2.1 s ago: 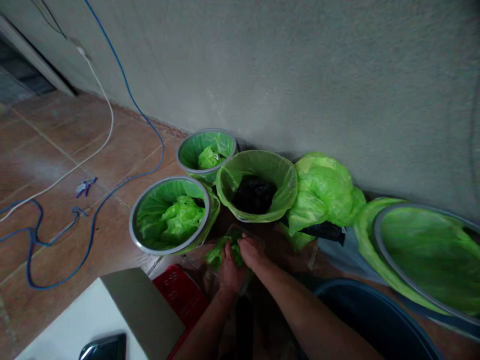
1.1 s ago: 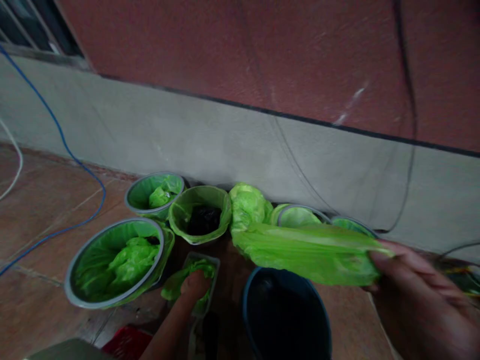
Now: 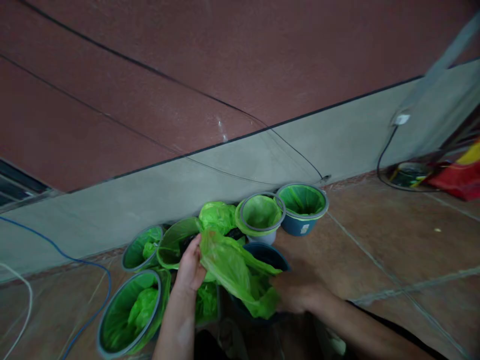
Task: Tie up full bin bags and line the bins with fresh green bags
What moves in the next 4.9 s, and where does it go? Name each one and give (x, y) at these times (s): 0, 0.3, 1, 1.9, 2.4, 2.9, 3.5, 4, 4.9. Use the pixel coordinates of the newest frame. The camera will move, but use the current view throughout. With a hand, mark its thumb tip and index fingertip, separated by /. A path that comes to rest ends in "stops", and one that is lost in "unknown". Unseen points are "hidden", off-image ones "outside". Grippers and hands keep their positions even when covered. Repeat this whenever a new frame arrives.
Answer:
green plastic bin bag: (239, 272) (241, 267) (247, 255) (251, 261) (245, 240) (307, 231) (315, 215) (291, 226) (278, 250)
right hand: (280, 303)/(279, 299) (264, 246)/(249, 234) (273, 242)/(265, 233) (272, 233)/(264, 235) (269, 235)/(265, 220) (263, 236)/(256, 235) (274, 231)/(263, 233) (288, 225)/(280, 225) (310, 214)/(304, 206)

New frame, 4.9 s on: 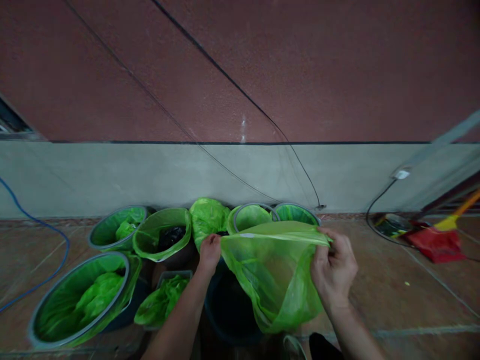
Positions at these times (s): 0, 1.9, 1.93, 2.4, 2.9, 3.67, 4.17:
green plastic bin bag: (276, 270) (451, 227) (445, 227) (348, 278) (371, 289) (315, 283) (266, 294)
left hand: (217, 240)/(223, 242) (232, 186)/(230, 172) (233, 185)/(232, 170) (242, 235)/(242, 226) unknown
right hand: (323, 243)/(317, 232) outside unknown

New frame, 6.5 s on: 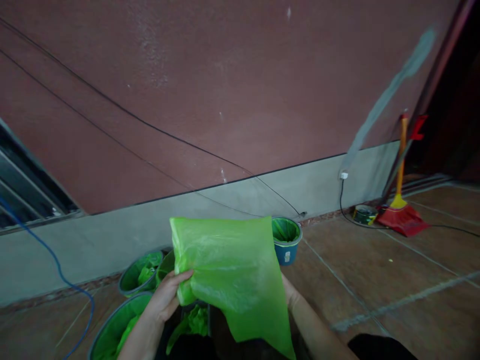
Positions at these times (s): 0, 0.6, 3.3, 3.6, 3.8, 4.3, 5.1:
green plastic bin bag: (233, 275) (234, 280) (245, 300) (252, 297) (253, 302) (248, 304) (246, 302)
left hand: (197, 273)/(199, 267) (197, 278)/(197, 272) (275, 318)/(279, 310) (240, 298)/(247, 291) (241, 308)/(250, 301) (238, 285)/(238, 291) (231, 278)/(230, 283)

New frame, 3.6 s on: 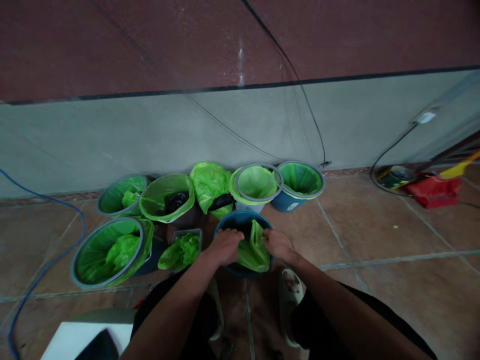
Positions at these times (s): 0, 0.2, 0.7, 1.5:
green plastic bin bag: (253, 252) (251, 254) (245, 256) (243, 252)
left hand: (237, 251)/(246, 243) (237, 259)/(248, 252) (236, 235)/(234, 239) (227, 225)/(225, 229)

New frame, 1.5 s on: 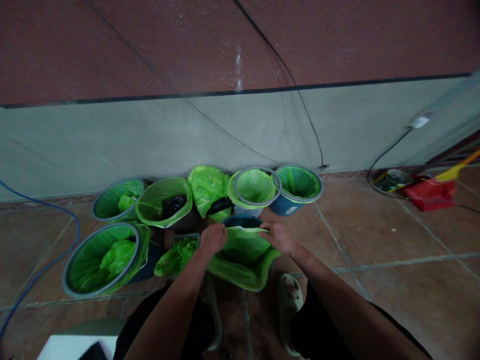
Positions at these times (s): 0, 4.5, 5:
green plastic bin bag: (241, 258) (243, 246) (244, 247)
left hand: (225, 230)/(224, 234) (221, 270)/(218, 269) unknown
right hand: (260, 233)/(259, 231) (263, 278)/(265, 275) (280, 262)/(278, 264)

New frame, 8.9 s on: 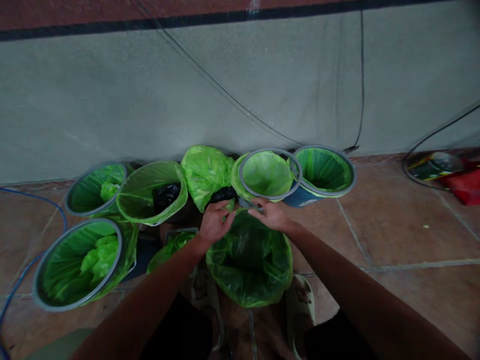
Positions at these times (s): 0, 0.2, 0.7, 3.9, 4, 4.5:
left hand: (233, 214)/(232, 218) (233, 203)/(234, 203) (235, 218)/(235, 215) (246, 212)/(253, 197) (253, 202)/(258, 195) (259, 206)/(263, 206)
right hand: (250, 212)/(249, 203) (252, 203)/(250, 209) (258, 209)/(255, 209) (248, 238)/(247, 239) (265, 226)/(259, 226) (272, 220)/(268, 214)

